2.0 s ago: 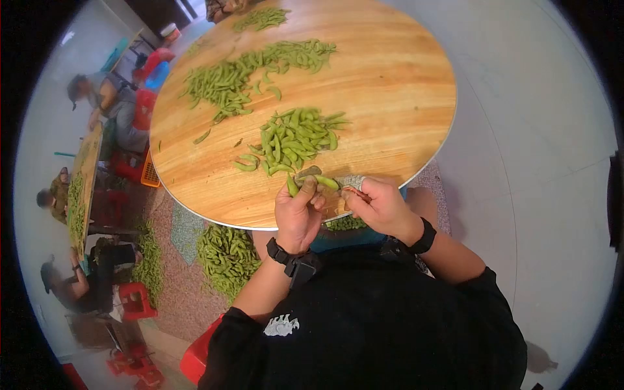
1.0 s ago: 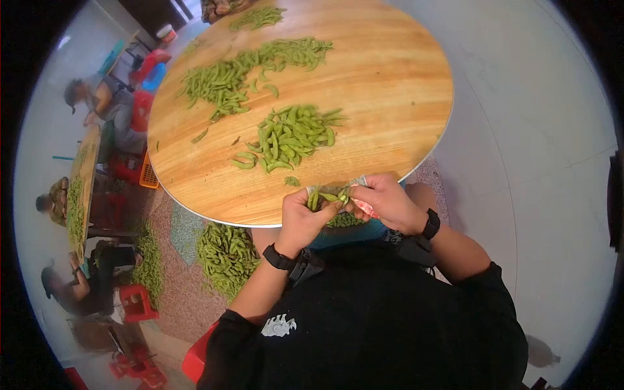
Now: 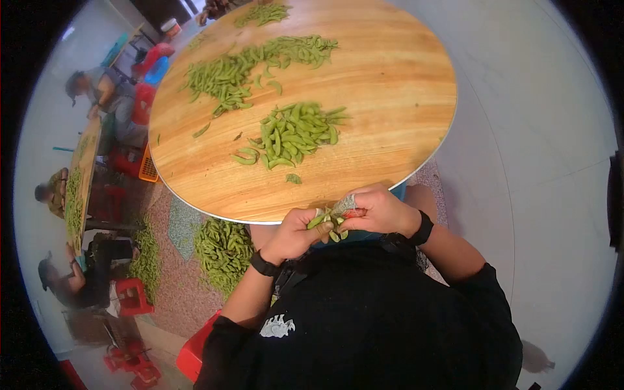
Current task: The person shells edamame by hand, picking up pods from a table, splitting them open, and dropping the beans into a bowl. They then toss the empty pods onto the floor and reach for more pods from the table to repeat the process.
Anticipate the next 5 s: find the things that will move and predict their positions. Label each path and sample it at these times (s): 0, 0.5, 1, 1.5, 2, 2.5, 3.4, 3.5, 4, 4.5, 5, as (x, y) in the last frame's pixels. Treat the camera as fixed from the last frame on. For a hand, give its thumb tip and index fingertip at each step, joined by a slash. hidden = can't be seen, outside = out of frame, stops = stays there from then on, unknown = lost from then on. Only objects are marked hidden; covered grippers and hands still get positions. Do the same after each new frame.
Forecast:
small red-handled blade: (355, 213) (349, 166) (350, 169) (360, 194) (368, 226) (353, 212) (356, 183) (357, 190) (353, 199) stops
green edamame pod: (333, 228) (223, 254) hidden hidden hidden hidden hidden hidden hidden hidden hidden
empty edamame husk: (316, 221) (218, 252) hidden hidden hidden hidden hidden hidden hidden hidden hidden
green edamame pod: hidden hidden (325, 167) (328, 182) (339, 217) (330, 220) (300, 190) (299, 190) (298, 199) (299, 204) (304, 213)
green edamame pod: hidden hidden (338, 144) (338, 144) (338, 144) (338, 144) (329, 187) (330, 187) (329, 195) (331, 201) (329, 207)
left hand: (330, 226)/(329, 233) (225, 256)/(217, 237) (317, 177)/(319, 171) (321, 181)/(323, 177) (330, 217)/(331, 215) (318, 222)/(318, 216) (320, 180)/(322, 177) (318, 182)/(321, 179) (322, 191)/(322, 185) (326, 201)/(327, 197) (327, 208)/(328, 210)
right hand: (344, 227)/(344, 214) (342, 175)/(357, 168) (339, 172)/(348, 162) (352, 197)/(364, 196) (350, 209)/(349, 222) (342, 225)/(343, 228) (343, 187)/(347, 177) (345, 193)/(356, 191) (343, 202)/(357, 201) (341, 206)/(345, 214) (339, 210)/(342, 216)

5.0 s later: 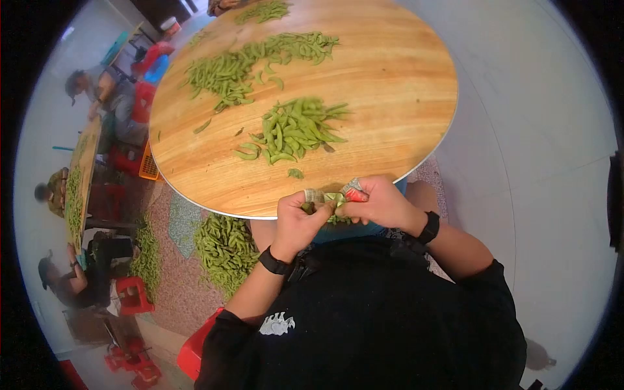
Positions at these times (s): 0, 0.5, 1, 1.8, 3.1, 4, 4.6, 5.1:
small red-handled blade: (356, 195) (362, 187) (367, 180) (360, 189) hidden (352, 219) (315, 119) (367, 170)
green edamame pod: (307, 207) (302, 200) (317, 183) (298, 183) (308, 207) (295, 239) hidden hidden
green edamame pod: (332, 201) (307, 200) (319, 181) (299, 187) (311, 206) (299, 241) hidden hidden
green edamame pod: hidden (331, 138) (333, 169) (331, 182) (320, 201) (304, 236) hidden hidden
green edamame pod: hidden hidden hidden hidden hidden hidden (311, 109) (340, 176)
left hand: (329, 202)/(331, 204) (299, 188)/(308, 180) (335, 177)/(339, 175) (315, 178)/(321, 175) (330, 205)/(330, 203) (297, 244)/(295, 240) (294, 203)/(284, 180) (333, 187)/(335, 177)
right hand: (342, 204)/(345, 210) (336, 143)/(340, 134) (355, 184)/(355, 165) (350, 192)/(363, 194) (335, 219)/(330, 198) (345, 230)/(347, 219) (317, 124)/(320, 119) (347, 178)/(347, 170)

